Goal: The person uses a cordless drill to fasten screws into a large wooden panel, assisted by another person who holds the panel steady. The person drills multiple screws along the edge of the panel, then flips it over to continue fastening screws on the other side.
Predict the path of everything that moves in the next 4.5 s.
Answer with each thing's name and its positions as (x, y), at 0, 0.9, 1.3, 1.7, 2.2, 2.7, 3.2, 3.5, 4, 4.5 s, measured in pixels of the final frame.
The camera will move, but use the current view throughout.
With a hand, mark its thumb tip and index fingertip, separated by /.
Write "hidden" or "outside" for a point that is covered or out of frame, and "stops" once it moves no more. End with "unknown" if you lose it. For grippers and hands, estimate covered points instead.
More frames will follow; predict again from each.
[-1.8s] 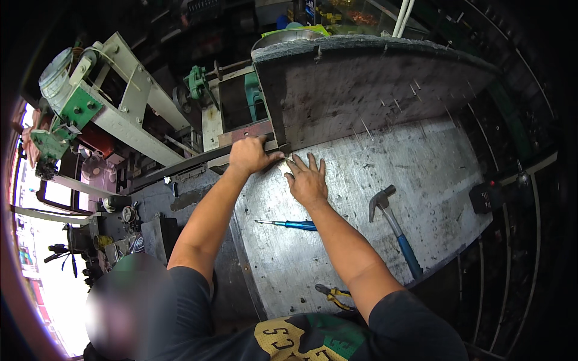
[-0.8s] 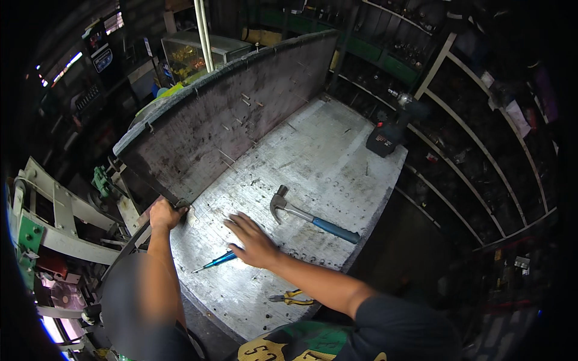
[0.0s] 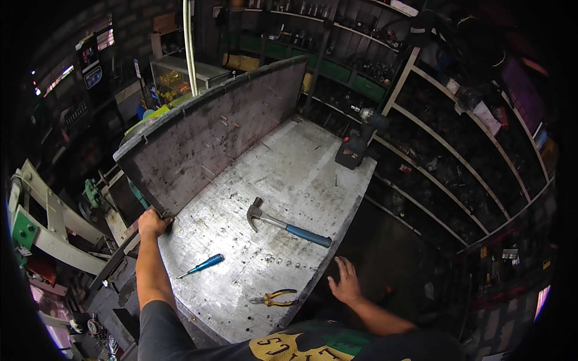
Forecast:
right hand: (330, 278)/(337, 258) (147, 136)/(158, 126) (146, 136)/(157, 125) (148, 137)/(155, 120) (260, 238)/(257, 215) (358, 298)/(363, 279) (362, 303)/(368, 284) (356, 294)/(361, 274) (353, 302)/(361, 283) (362, 317)/(373, 301)

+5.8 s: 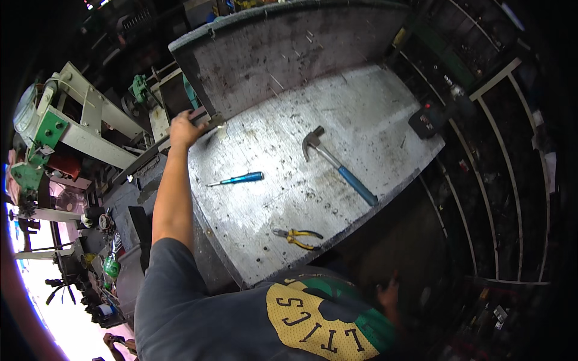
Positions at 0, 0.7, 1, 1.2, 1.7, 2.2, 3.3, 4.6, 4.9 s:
left hand: (204, 124)/(189, 112) (332, 185)/(327, 173) (397, 156)/(392, 145) (396, 153)/(389, 143) (379, 140)/(373, 136) (387, 172)/(377, 170) (400, 169)/(389, 174) (389, 160)/(381, 165) (389, 161)/(381, 167)
right hand: (376, 286)/(394, 275) (405, 238)/(413, 227) (439, 230)/(447, 221) (437, 228)/(444, 221) (444, 185)/(446, 179) (430, 139)/(429, 132) (415, 137)/(410, 131) (401, 130)/(401, 132) (400, 124)/(399, 126)

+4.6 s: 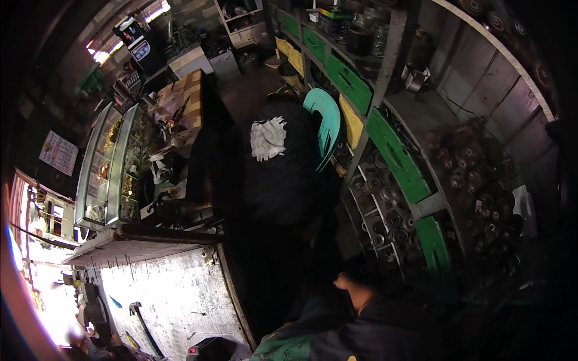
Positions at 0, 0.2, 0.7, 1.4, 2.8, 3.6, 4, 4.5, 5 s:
left hand: (203, 342)/(195, 340) (203, 342)/(196, 341) (208, 349)/(201, 348) (223, 358)/(217, 358) (223, 353)/(217, 354) outside (218, 360)/(213, 359) stops
right hand: (331, 283)/(337, 279) (331, 274)/(338, 272) (320, 275)/(326, 270) (326, 276)/(332, 269) (329, 276)/(335, 269) (337, 285)/(343, 278) (331, 285)/(336, 277) (330, 282)/(336, 275) (332, 279)/(337, 272)

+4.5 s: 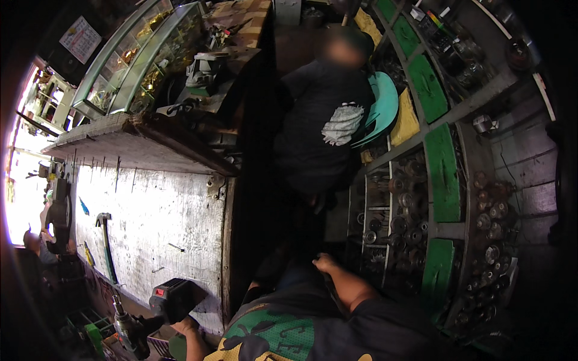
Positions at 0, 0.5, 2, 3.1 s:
right hand: (312, 260)/(318, 255) (314, 258)/(320, 252) (302, 259)/(310, 255) (303, 277)/(308, 279)

